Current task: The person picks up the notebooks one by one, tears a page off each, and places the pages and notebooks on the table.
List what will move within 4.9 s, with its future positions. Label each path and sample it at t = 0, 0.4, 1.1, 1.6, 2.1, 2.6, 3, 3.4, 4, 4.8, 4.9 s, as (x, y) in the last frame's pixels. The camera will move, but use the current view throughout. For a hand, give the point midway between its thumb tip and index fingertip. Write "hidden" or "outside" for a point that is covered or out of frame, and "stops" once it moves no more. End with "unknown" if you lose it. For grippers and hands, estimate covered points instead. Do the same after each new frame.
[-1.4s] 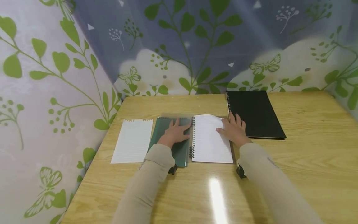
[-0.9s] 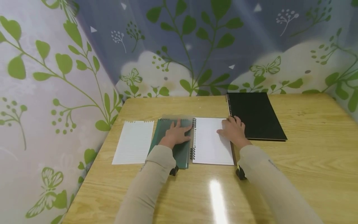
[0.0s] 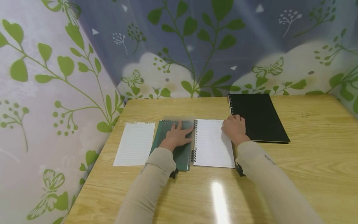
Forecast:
right hand: (221, 125) (221, 124) (222, 117) (223, 120) (223, 124) (223, 127) (222, 132) (224, 131) (224, 136) (228, 157) (229, 158)

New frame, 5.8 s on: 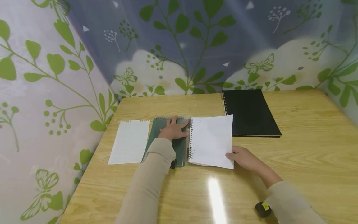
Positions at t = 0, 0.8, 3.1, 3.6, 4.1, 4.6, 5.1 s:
small white side-punched page: (212, 141) (214, 143) (301, 118) (300, 115) stops
right hand: (223, 152) (225, 148) (310, 131) (311, 129) unknown

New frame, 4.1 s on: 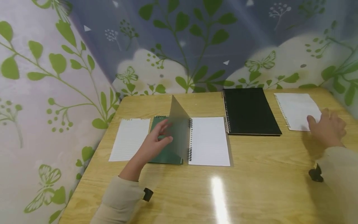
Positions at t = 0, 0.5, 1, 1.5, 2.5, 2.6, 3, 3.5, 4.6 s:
left hand: (172, 127) (188, 133) (205, 142) (208, 149) (205, 151) (207, 148) (215, 119) (227, 117) (230, 128)

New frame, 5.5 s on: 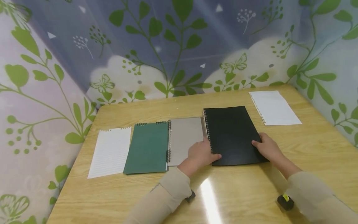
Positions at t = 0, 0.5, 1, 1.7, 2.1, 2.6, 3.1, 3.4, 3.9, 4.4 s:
large black spiral notebook: (234, 136) (233, 131) (234, 127) (223, 130) (226, 132) (224, 134) (220, 133) (214, 133) (211, 134) (210, 134)
left hand: (212, 145) (214, 142) (205, 135) (206, 104) (206, 107) (194, 109) (176, 116) (168, 128) (167, 138) (166, 138)
right hand: (251, 137) (251, 132) (251, 121) (219, 127) (206, 130) (219, 121) (246, 124) (241, 125) stops

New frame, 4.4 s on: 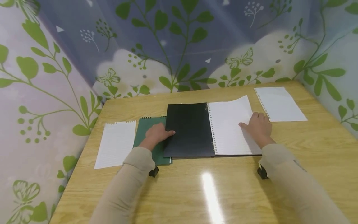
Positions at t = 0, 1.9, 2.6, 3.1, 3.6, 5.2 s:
large white lined page: (234, 126) (235, 125) (235, 126) (237, 127) (237, 127) (242, 127)
right hand: (244, 121) (247, 115) (248, 116) (249, 116) (254, 130) (261, 131)

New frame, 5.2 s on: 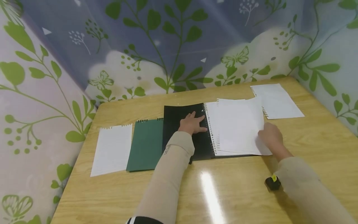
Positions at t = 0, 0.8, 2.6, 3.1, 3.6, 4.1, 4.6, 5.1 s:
large black spiral notebook: hidden (211, 129) (211, 130) (211, 129) (211, 129) (218, 129) (229, 129) (230, 126)
large white lined page: (242, 126) (256, 121) hidden hidden (326, 154) stops
right hand: (260, 130) (273, 118) unknown

